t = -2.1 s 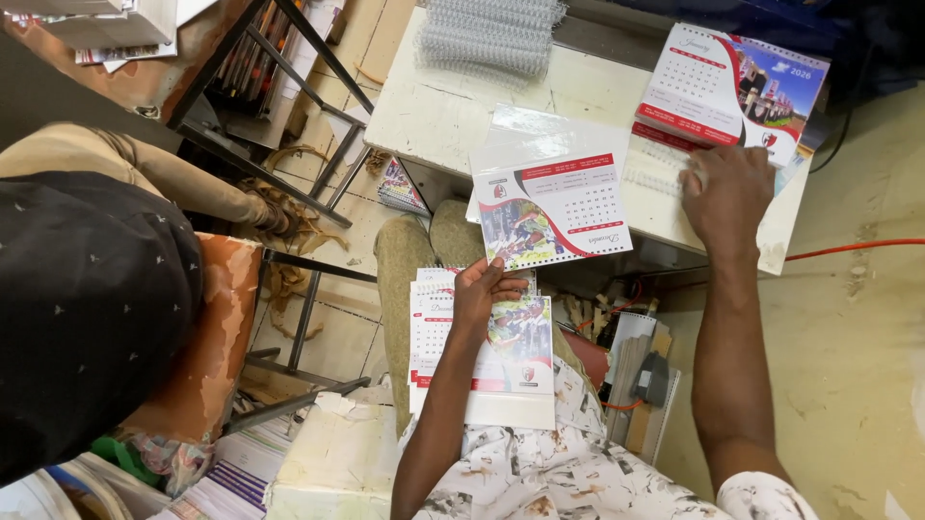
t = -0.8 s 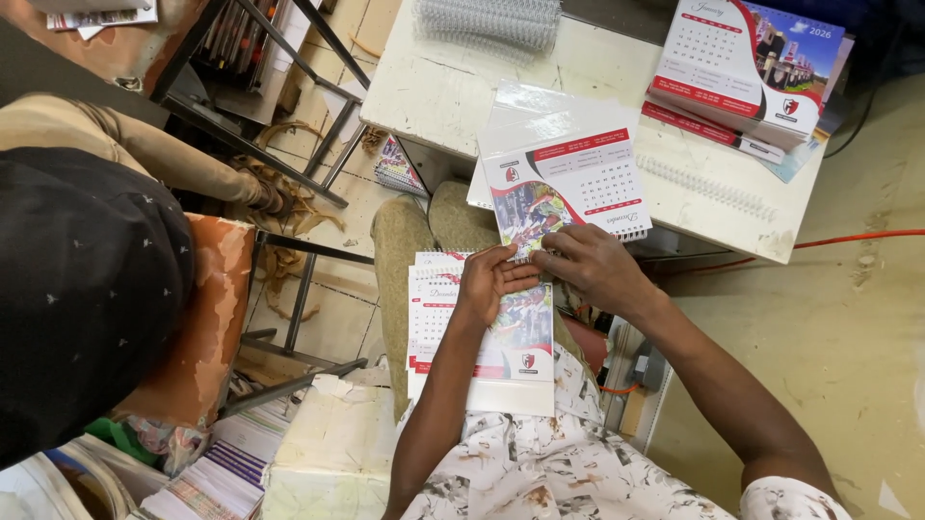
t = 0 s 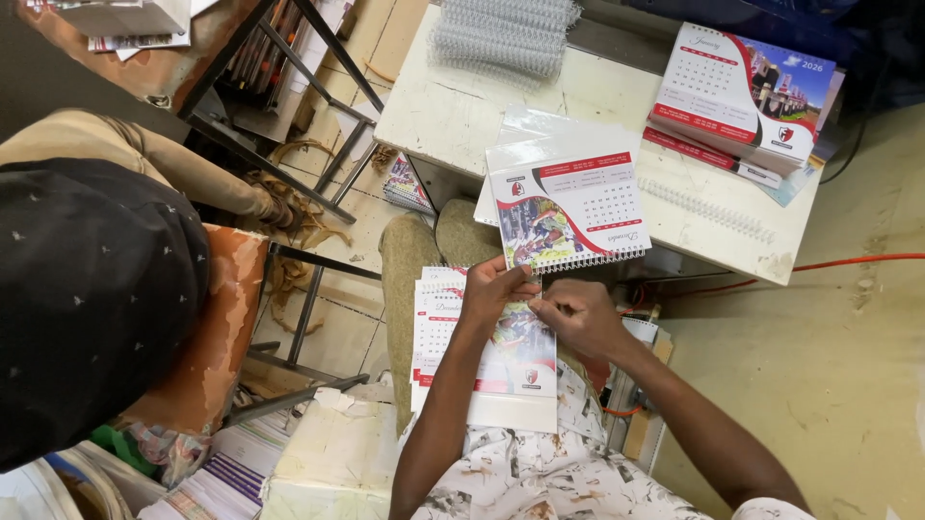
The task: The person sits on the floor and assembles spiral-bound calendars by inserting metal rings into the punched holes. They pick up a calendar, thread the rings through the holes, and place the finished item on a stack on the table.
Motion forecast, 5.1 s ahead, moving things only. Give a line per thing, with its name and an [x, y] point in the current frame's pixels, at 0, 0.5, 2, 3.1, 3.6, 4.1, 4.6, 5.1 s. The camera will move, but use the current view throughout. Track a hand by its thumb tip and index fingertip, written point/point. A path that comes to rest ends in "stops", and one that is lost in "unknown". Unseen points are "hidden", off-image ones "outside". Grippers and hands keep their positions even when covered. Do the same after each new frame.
desk calendar with white backing: [568, 205] [567, 211] [556, 216] [553, 217] [517, 348] [499, 361] [528, 347] [528, 347]
white wire binding coil: [578, 261] [578, 271] [555, 277] [558, 276] [511, 416] [501, 425] [512, 415] [512, 415]
left hand: [530, 269]/[530, 270] [527, 274]/[527, 280] [521, 272]/[508, 254] [516, 269]/[505, 270] [455, 396]/[432, 357] [522, 303]/[516, 273] [686, 153]/[726, 119] [667, 120]/[681, 128]
right hand: [531, 302]/[541, 318] [545, 272]/[550, 294] [619, 253]/[607, 292] [604, 262]/[601, 286] [576, 313]/[567, 284] [554, 323]/[554, 304] [670, 296]/[662, 287] [693, 216]/[689, 208]

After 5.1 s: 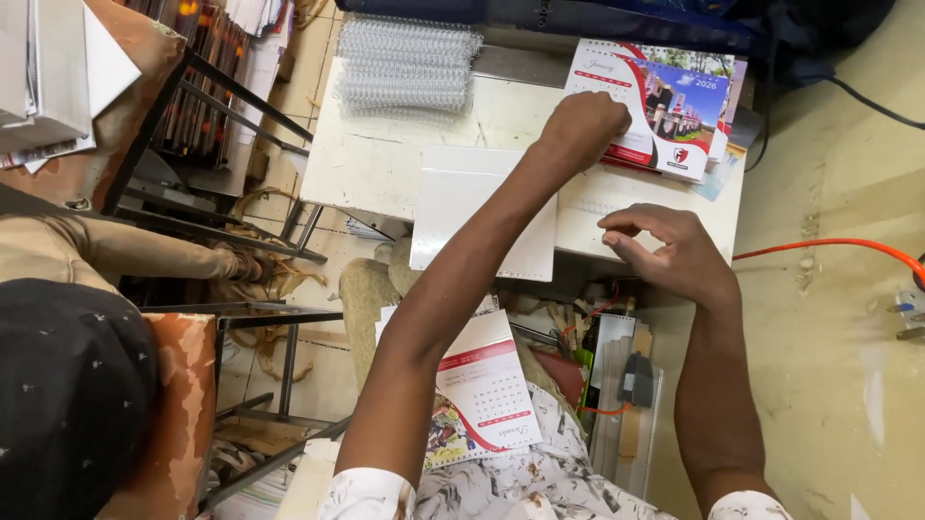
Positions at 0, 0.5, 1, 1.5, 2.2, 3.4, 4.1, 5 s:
set of printed calendar pages: [647, 108] [663, 67] [680, 32] [671, 64] [686, 17] [678, 70] [611, 128] [501, 222]
left hand: [585, 131]/[598, 139] [606, 87]/[627, 82] [601, 55]/[638, 37] [612, 90]/[616, 96] [579, 48]/[599, 28] [598, 105]/[624, 104] [572, 162]/[585, 147] [456, 228]/[444, 208]
right hand: [607, 239]/[603, 231] [640, 185]/[638, 175] [655, 157]/[663, 116] [695, 100]/[683, 103] [649, 142]/[648, 139] [675, 126]/[676, 139] [759, 151]/[675, 153] [552, 207]/[563, 187]

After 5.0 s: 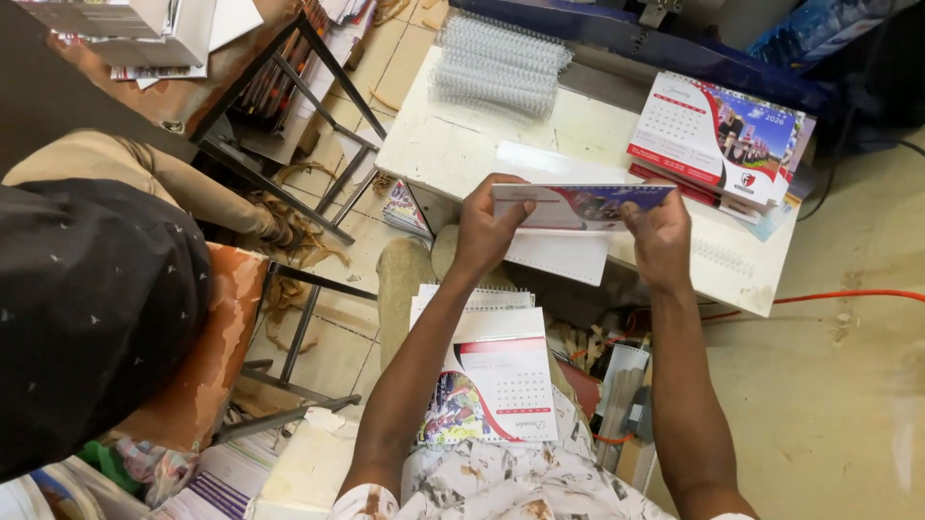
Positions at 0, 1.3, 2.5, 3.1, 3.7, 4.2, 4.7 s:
set of printed calendar pages: [581, 205] [570, 196] [571, 216] [562, 230] [550, 238] [522, 251] [577, 246]
white punched backing board: [555, 231] [555, 231] [555, 231] [548, 218] [537, 217] [535, 197] [589, 215]
left hand: [538, 202]/[529, 183] [479, 251]/[467, 237] [490, 280]/[476, 261] [496, 282]/[505, 290] [463, 275]/[472, 276] [478, 268]/[478, 271] [510, 252]/[510, 244]
right hand: [628, 202]/[641, 186] [636, 220]/[635, 219] [639, 240]/[636, 239] [630, 246]/[631, 247] [621, 246]/[618, 247] [555, 298]/[560, 278] [633, 239]/[640, 211]

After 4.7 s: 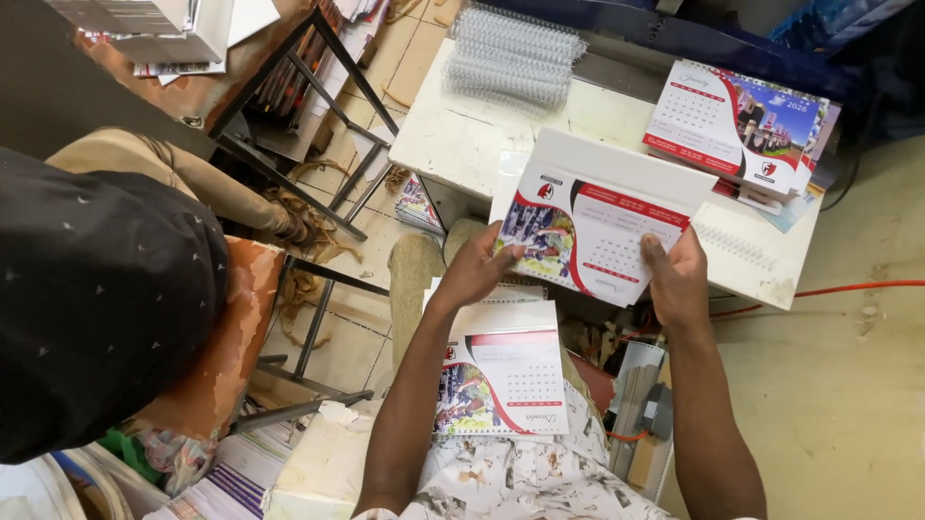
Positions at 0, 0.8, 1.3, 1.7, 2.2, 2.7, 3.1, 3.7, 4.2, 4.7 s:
set of printed calendar pages: [590, 237] [598, 208] [610, 193] [606, 199] [599, 195] [597, 204] [621, 190] [629, 193] [588, 220] [584, 235]
white punched backing board: [601, 207] [606, 182] [620, 160] [615, 169] [605, 170] [602, 192] [634, 156] [643, 156] [597, 192] [583, 214]
left hand: [522, 244]/[521, 236] [554, 209]/[544, 195] [549, 200]/[541, 174] [561, 206]/[536, 174] [560, 203]/[538, 181] [559, 214]/[554, 195] [587, 219]/[565, 184] [592, 228]/[571, 180] [521, 249]/[523, 245] [536, 266]/[516, 255]
right hand: [647, 229]/[654, 202] [640, 220]/[645, 197] [666, 201]/[678, 170] [645, 203]/[666, 183] [646, 202]/[646, 185] [626, 225]/[632, 218] [658, 229]/[661, 186] [676, 210]/[698, 173] [630, 213]/[642, 211] [742, 247]/[751, 238]

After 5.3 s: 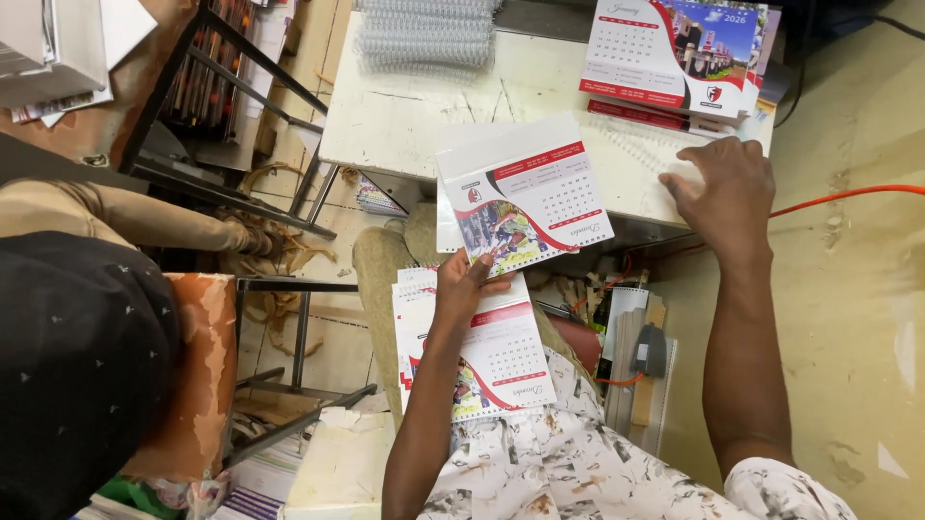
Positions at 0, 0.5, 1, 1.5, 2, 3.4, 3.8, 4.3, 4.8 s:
set of printed calendar pages: [529, 208] [525, 207] [523, 205] [518, 213] [522, 211] [548, 212] [552, 219] [550, 216] [527, 227]
white punched backing board: [523, 189] [520, 188] [518, 188] [512, 196] [516, 195] [539, 194] [544, 198] [542, 193] [520, 207]
white wire binding coil: [665, 166] [649, 174] [653, 136] [500, 242] [518, 271] [538, 283] [542, 300] [527, 299] [498, 293]
left hand: [490, 254]/[480, 247] [487, 252]/[466, 242] [486, 252]/[483, 241] [480, 257]/[487, 253] [482, 255]/[488, 253] [508, 286]/[492, 254] [511, 288]/[495, 258] [507, 287]/[483, 254] [502, 287]/[478, 256]
right hand: [667, 179]/[681, 161] [656, 175]/[654, 161] [664, 146]/[671, 123] [574, 237]/[554, 215] [511, 288]/[495, 285] [541, 282]/[546, 301] [539, 295]/[550, 312] [534, 294]/[548, 310] [521, 280]/[523, 301]

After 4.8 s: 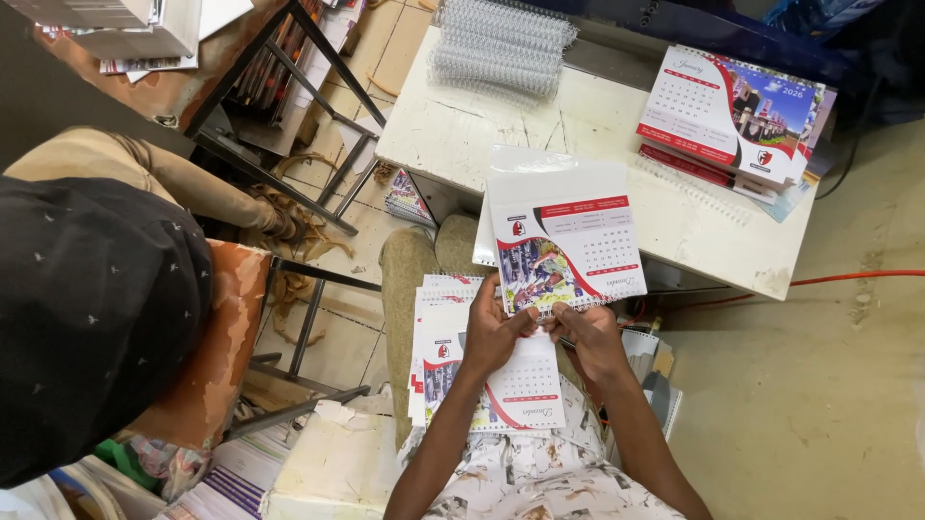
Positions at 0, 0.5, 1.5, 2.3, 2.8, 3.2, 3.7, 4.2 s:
set of printed calendar pages: [568, 256] [587, 244] [562, 255] [562, 257] [562, 257] [563, 255] [571, 270] [571, 283]
white punched backing board: [565, 235] [588, 222] [559, 236] [558, 239] [559, 239] [561, 236] [566, 235] [563, 256]
white wire binding coil: [575, 308] [585, 303] [572, 306] [571, 307] [573, 307] [574, 305] [591, 324] [696, 253]
left hand: [538, 309]/[516, 276] [536, 302]/[517, 270] [532, 305]/[502, 281] [530, 306]/[502, 282] [528, 315]/[506, 286] [532, 319]/[509, 282] [522, 292]/[514, 291] [523, 293]/[521, 283]
right hand: [553, 306]/[551, 327] [564, 302]/[565, 325] [565, 301]/[559, 317] [568, 300]/[564, 322] [570, 300]/[569, 329] [568, 299]/[561, 325] [569, 333]/[560, 342] [681, 255]/[688, 255]

